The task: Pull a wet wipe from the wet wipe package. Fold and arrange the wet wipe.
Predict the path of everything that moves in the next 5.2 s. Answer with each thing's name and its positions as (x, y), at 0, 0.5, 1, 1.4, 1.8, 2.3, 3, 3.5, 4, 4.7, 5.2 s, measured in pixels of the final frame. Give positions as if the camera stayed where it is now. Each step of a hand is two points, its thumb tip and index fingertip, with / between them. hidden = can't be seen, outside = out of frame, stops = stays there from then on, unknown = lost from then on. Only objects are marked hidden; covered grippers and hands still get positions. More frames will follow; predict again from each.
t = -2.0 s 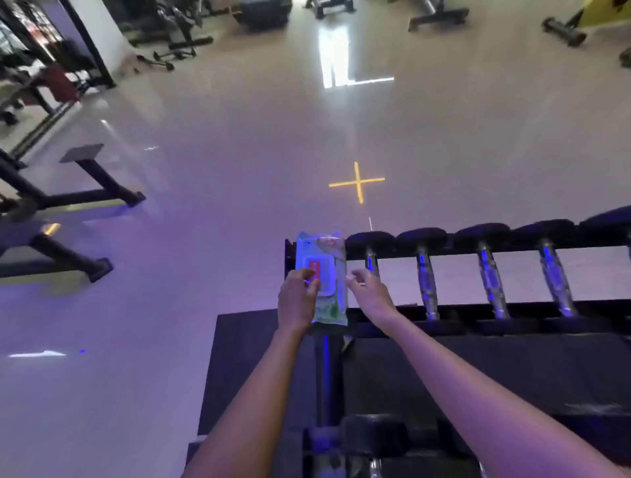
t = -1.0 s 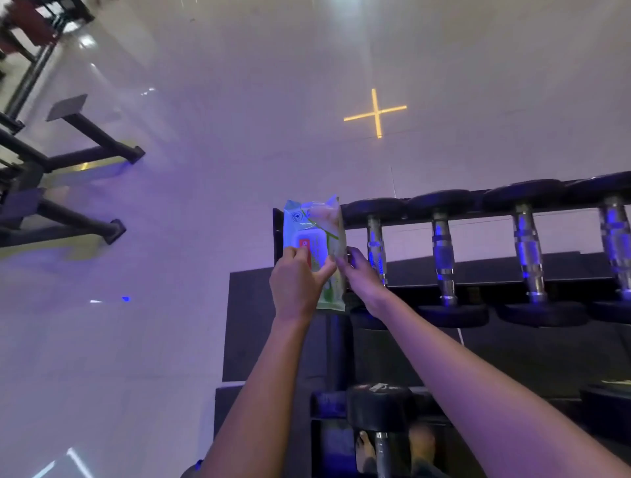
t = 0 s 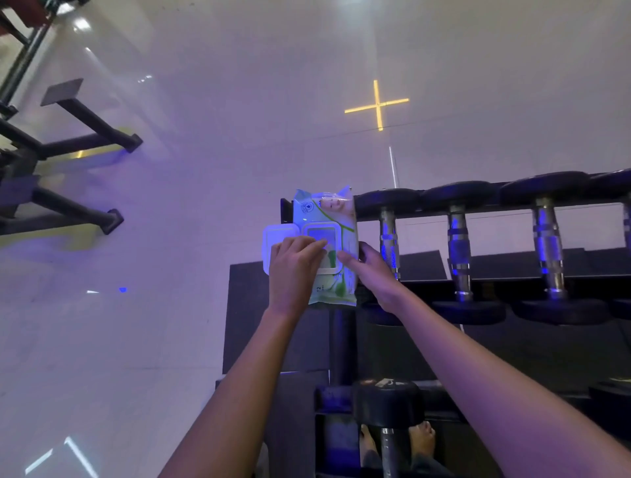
white wet wipe: hidden hidden hidden (321, 247) (323, 247) (319, 243) (298, 217) (332, 229) (462, 369) (534, 423) outside
left hand: (321, 250)/(322, 246) (317, 252)/(316, 261) (324, 250)/(317, 254) (318, 247)/(313, 250) (319, 245)/(318, 250) (322, 236)/(319, 243) (262, 185)/(276, 195) (299, 137)/(320, 166) (404, 292)/(453, 326) (500, 374)/(453, 344) (567, 476)/(519, 407)
right hand: (337, 250)/(338, 246) (337, 249)/(338, 246) (338, 249)/(338, 248) (339, 250)/(339, 248) (339, 249)/(339, 247) (339, 250)/(339, 249) (340, 246)/(346, 247) (366, 161)/(317, 216) (482, 315)/(446, 311) (604, 391)/(591, 360) outside

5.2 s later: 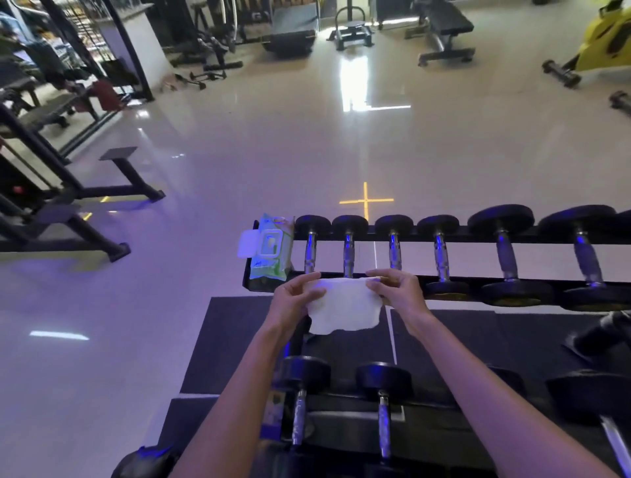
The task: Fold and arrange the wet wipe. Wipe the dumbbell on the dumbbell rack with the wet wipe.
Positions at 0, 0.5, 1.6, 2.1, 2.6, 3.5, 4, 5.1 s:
white wet wipe: (344, 304) (330, 290) (334, 296) (326, 296) (319, 301) (326, 284) (317, 283) (318, 271)
left hand: (329, 291)/(323, 277) (312, 282)/(313, 279) (319, 279)/(312, 264) (314, 293)/(314, 270) (319, 286)/(322, 273) (313, 279)/(316, 268) (316, 281)/(320, 272) (315, 275)/(311, 280)
right hand: (366, 284)/(365, 273) (356, 267)/(360, 263) (373, 264)/(346, 275) (333, 291)/(341, 274) (331, 277)/(330, 279) (331, 280)/(337, 268) (324, 267)/(327, 267) (312, 285)/(317, 291)

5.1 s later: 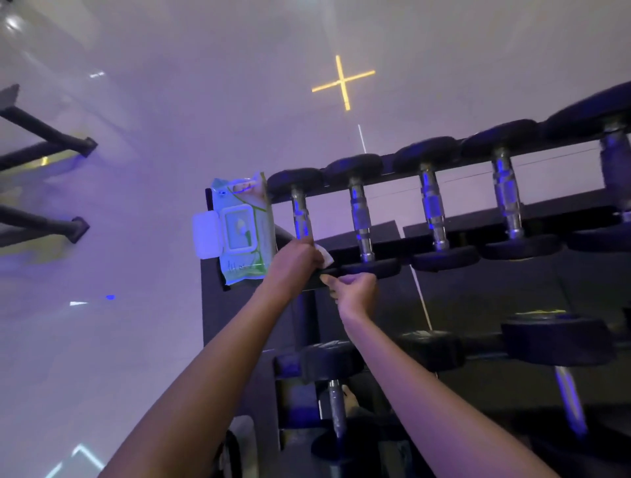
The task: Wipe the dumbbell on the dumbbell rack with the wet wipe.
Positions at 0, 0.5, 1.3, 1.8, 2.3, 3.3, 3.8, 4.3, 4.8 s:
white wet wipe: (323, 257) (324, 258) (325, 259) (324, 255) (294, 256) (301, 256) (326, 256) (311, 257) (297, 199)
left hand: (319, 265)/(316, 273) (295, 255)/(295, 264) (322, 254)/(321, 259) (318, 264)/(313, 269) (293, 267)/(295, 275) (305, 264)/(305, 271) (318, 252)/(319, 255) (303, 259)/(305, 261) (303, 196)/(301, 199)
right hand: (318, 278)/(328, 288) (321, 275)/(333, 284) (321, 275)/(330, 284) (322, 274)/(333, 282) (322, 278)/(328, 289) (323, 276)/(331, 284) (318, 275)/(329, 288) (320, 275)/(330, 287) (333, 286)/(331, 257)

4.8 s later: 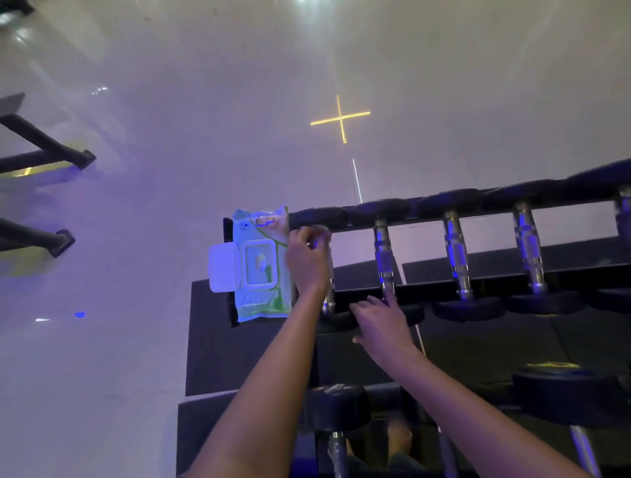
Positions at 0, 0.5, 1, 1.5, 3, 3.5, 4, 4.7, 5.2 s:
white wet wipe: (321, 237) (318, 238) (325, 243) (326, 265) (328, 293) (327, 294) (328, 291) (322, 264) (331, 261)
left hand: (327, 235)/(326, 237) (315, 237)/(321, 238) (326, 251)/(332, 251) (329, 265)/(330, 258) (331, 297)/(334, 295) (330, 298)/(334, 297) (330, 294)/(333, 293) (326, 271)/(322, 261) (333, 275)/(326, 278)
right hand: (352, 329)/(350, 298) (357, 348)/(350, 333) (363, 355)/(357, 330) (349, 321)/(351, 307) (354, 328)/(355, 310) (342, 319)/(346, 297) (340, 313)/(355, 301) (346, 317)/(359, 299) (343, 317)/(359, 302)

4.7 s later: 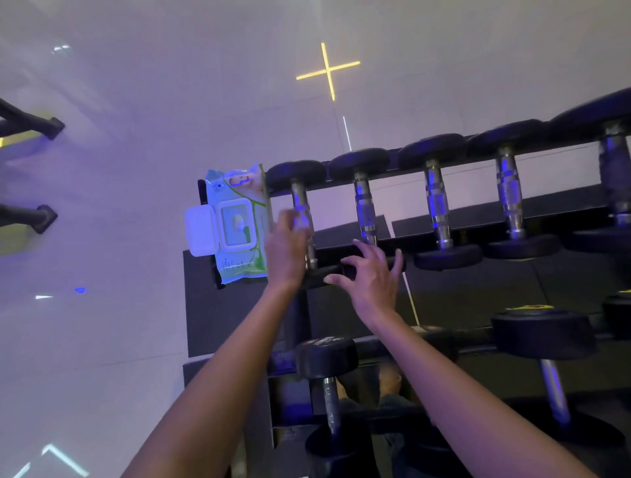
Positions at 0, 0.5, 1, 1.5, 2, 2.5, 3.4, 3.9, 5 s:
white wet wipe: (303, 223) (312, 219) (311, 217) (303, 210) (311, 243) (357, 243) (362, 248) (360, 248) (350, 180)
left hand: (307, 229)/(303, 219) (315, 233)/(308, 237) (313, 234)/(308, 236) (299, 227)/(305, 218) (312, 246)/(316, 241) (355, 244)/(357, 244) (362, 251)/(359, 250) (362, 249)/(363, 252) (356, 184)/(359, 184)
right hand: (328, 273)/(342, 256) (325, 273)/(342, 258) (323, 274)/(341, 260) (324, 274)/(341, 261) (331, 279)/(343, 257) (396, 273)/(410, 260) (382, 266)/(401, 260) stops

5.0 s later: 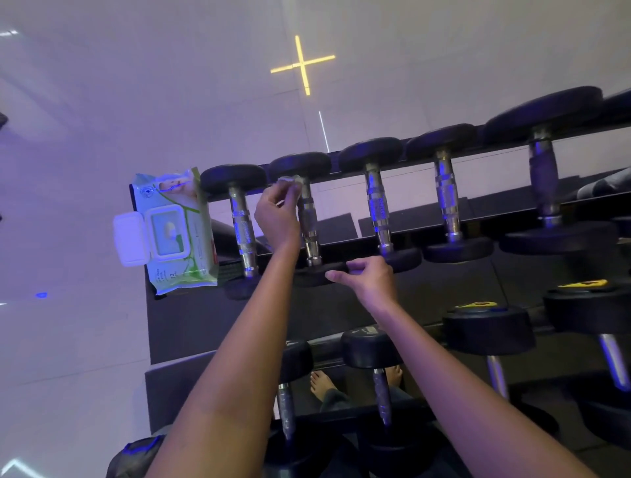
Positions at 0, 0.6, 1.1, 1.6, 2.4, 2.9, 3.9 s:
white wet wipe: (290, 183) (310, 180) (305, 213) (316, 236) (322, 228) (312, 185) (311, 230)
left hand: (297, 188)/(299, 187) (314, 187)/(312, 187) (306, 220)/(304, 213) (318, 247)/(316, 249) (312, 250)/(317, 239) (315, 219)/(316, 196) (309, 238)/(305, 221)
right hand: (326, 271)/(347, 262) (326, 271)/(348, 262) (325, 271)/(347, 264) (324, 271)/(347, 263) (325, 271)/(347, 263) (325, 269)/(347, 261) (343, 268)/(337, 260)

